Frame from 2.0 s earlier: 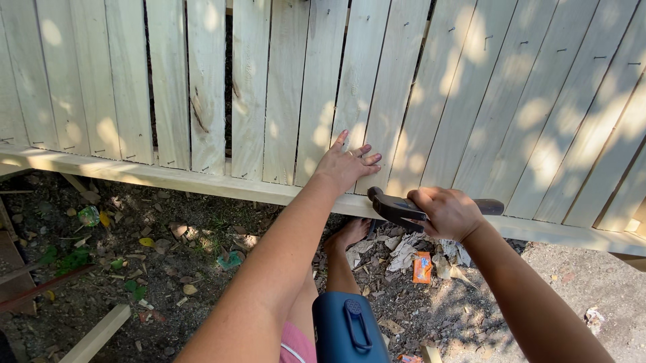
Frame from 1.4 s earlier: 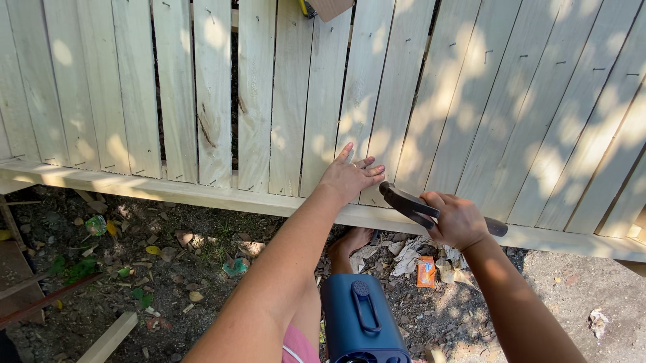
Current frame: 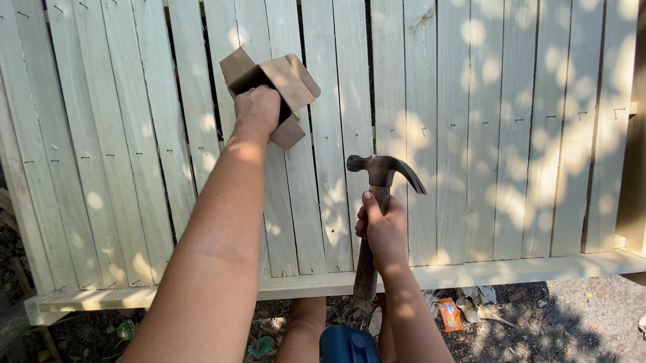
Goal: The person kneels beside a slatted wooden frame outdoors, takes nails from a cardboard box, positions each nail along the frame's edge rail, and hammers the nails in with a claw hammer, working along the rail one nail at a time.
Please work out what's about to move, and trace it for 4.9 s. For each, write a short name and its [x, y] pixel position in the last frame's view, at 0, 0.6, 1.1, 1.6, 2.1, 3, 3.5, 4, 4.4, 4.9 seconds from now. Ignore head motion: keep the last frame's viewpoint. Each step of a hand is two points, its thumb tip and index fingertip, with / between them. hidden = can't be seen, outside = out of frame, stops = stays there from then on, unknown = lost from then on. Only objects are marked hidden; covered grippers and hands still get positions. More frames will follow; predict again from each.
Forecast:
claw hammer with wooden handle: [376, 207] [450, 237] [440, 269] [438, 273] [439, 272] [424, 277] [425, 277] [434, 283] [417, 276] [414, 283]
small metal nail: hidden [334, 180] [375, 248] [378, 252] [380, 252] [384, 250] [387, 250] [389, 253] hidden hidden
left hand: [267, 106]/[272, 105] [331, 174]/[333, 171] [380, 250]/[379, 247] [382, 254]/[380, 253] [380, 252]/[380, 254] [381, 253]/[382, 254] [383, 253]/[384, 253] [370, 243]/[385, 230] [373, 237]/[385, 229] [366, 239]/[385, 230]
right hand: [366, 193]/[367, 204] [436, 224]/[438, 234] [425, 269]/[434, 269] [424, 270]/[431, 273] [424, 268]/[431, 272] [414, 280]/[426, 276] [416, 280]/[422, 275] [423, 286]/[424, 279] [409, 279]/[415, 279] [403, 283]/[412, 280]

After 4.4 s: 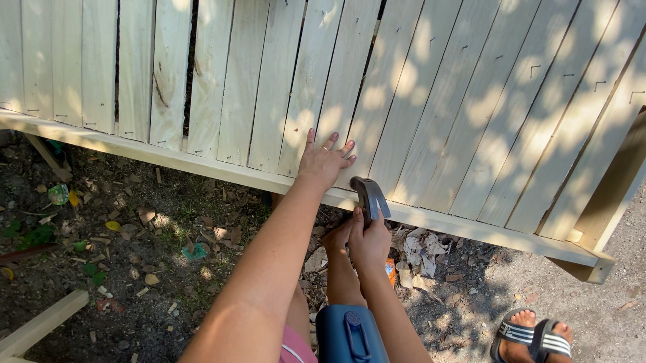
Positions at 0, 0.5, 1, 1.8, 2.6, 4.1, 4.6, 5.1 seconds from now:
claw hammer with wooden handle: [368, 210] [364, 217] [366, 213] [344, 51] [336, 54] [375, 121] [443, 221] [414, 223]
small metal nail: hidden hidden hidden hidden hidden [328, 76] [360, 172] [359, 184]
left hand: [339, 161]/[354, 160] [331, 161]/[353, 161] [336, 160]/[354, 162] outside outside [326, 66]/[337, 80] [363, 169]/[367, 165] [360, 188]/[361, 184]
right hand: [360, 209]/[366, 213] [353, 213]/[363, 215] [356, 216]/[366, 219] [331, 37]/[347, 42] [328, 40]/[347, 42] [363, 103]/[371, 110] [431, 210]/[434, 212] [403, 218]/[407, 216]

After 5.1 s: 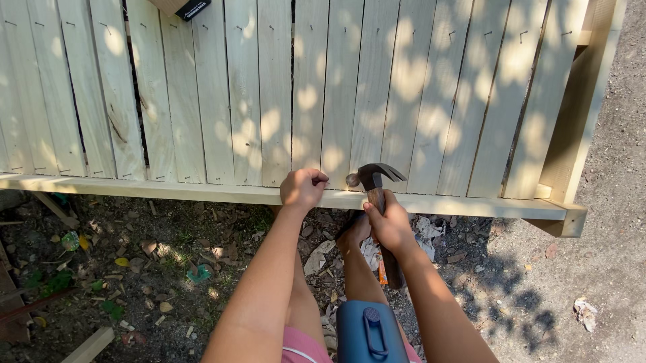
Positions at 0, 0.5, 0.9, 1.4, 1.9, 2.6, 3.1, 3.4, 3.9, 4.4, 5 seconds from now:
small metal nail: [324, 180] [327, 181] [330, 181] [332, 180] hidden hidden [335, 183] [338, 178] [342, 177] [329, 174] [329, 177]
left hand: [325, 184]/[326, 180] [327, 182]/[328, 180] [329, 181]/[331, 178] [325, 179]/[331, 178] [321, 180]/[329, 180] [329, 185]/[336, 184] [332, 183]/[336, 182] [335, 185]/[338, 178] [335, 180]/[341, 177] [331, 176]/[331, 171] [330, 181]/[330, 177]

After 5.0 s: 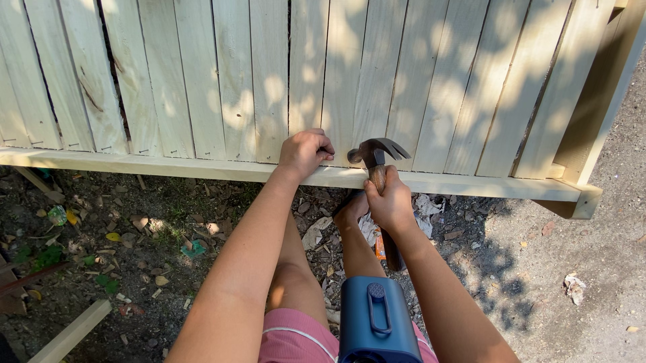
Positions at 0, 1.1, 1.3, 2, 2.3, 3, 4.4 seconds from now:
claw hammer with wooden handle: [380, 186] [379, 185] [378, 185] [369, 183] [367, 185] [385, 180] [367, 190]
left hand: [330, 157]/[330, 153] [331, 156]/[331, 157] [332, 162]/[333, 162] [331, 162]/[335, 158] [332, 160]/[334, 157] [326, 148]/[340, 105] [311, 141]/[344, 111]
right hand: [367, 182]/[380, 177] [367, 182]/[379, 174] [366, 181]/[380, 172] [360, 191]/[369, 180] [357, 193]/[363, 181] [374, 193]/[384, 174] [349, 200]/[358, 193]

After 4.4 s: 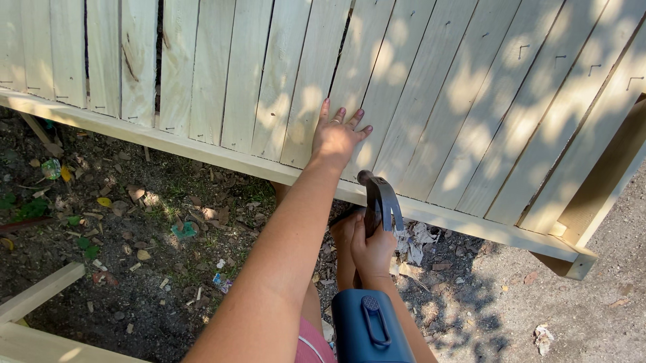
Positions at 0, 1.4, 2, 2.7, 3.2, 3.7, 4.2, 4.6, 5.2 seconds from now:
claw hammer with wooden handle: [378, 210] [316, 12] [350, 91] [380, 110] [420, 125] [449, 201] [418, 203] [423, 198] [424, 199]
small metal nail: hidden hidden hidden outside [384, 118] [384, 162] [352, 135] [373, 172] [370, 178]
left hand: [333, 151]/[369, 129] outside outside outside [381, 106]/[386, 126] [385, 162]/[387, 167] [352, 140]/[354, 131] [376, 176]/[376, 171] [369, 179]/[373, 176]
right hand: [359, 216]/[368, 210] outside/[310, 9] [332, 78]/[342, 87] [361, 101]/[369, 108] [391, 120]/[412, 111] [432, 188]/[437, 195] [406, 191]/[413, 201] [409, 185]/[417, 200] [411, 186]/[416, 201]

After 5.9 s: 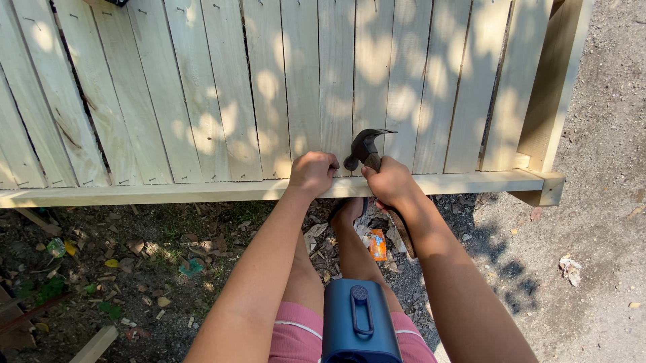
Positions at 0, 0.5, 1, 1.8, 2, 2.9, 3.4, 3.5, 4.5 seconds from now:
claw hammer with wooden handle: [380, 174] [391, 166] [390, 175] [411, 174] [403, 183] [391, 178] [409, 171] [400, 171] [398, 176]
left hand: [331, 169]/[336, 166] [335, 173]/[338, 169] [332, 173]/[338, 169] [324, 156]/[336, 143] [322, 150]/[335, 134] [320, 151]/[336, 138] [321, 146]/[339, 136] [323, 148]/[339, 137] [321, 156]/[341, 138]
right hand: [363, 166]/[374, 176] [385, 174]/[398, 164] [383, 182]/[379, 169] [409, 182]/[398, 166] [398, 192]/[391, 174] [390, 189]/[383, 171] [407, 179]/[396, 164] [401, 178]/[390, 164] [399, 186]/[387, 168]

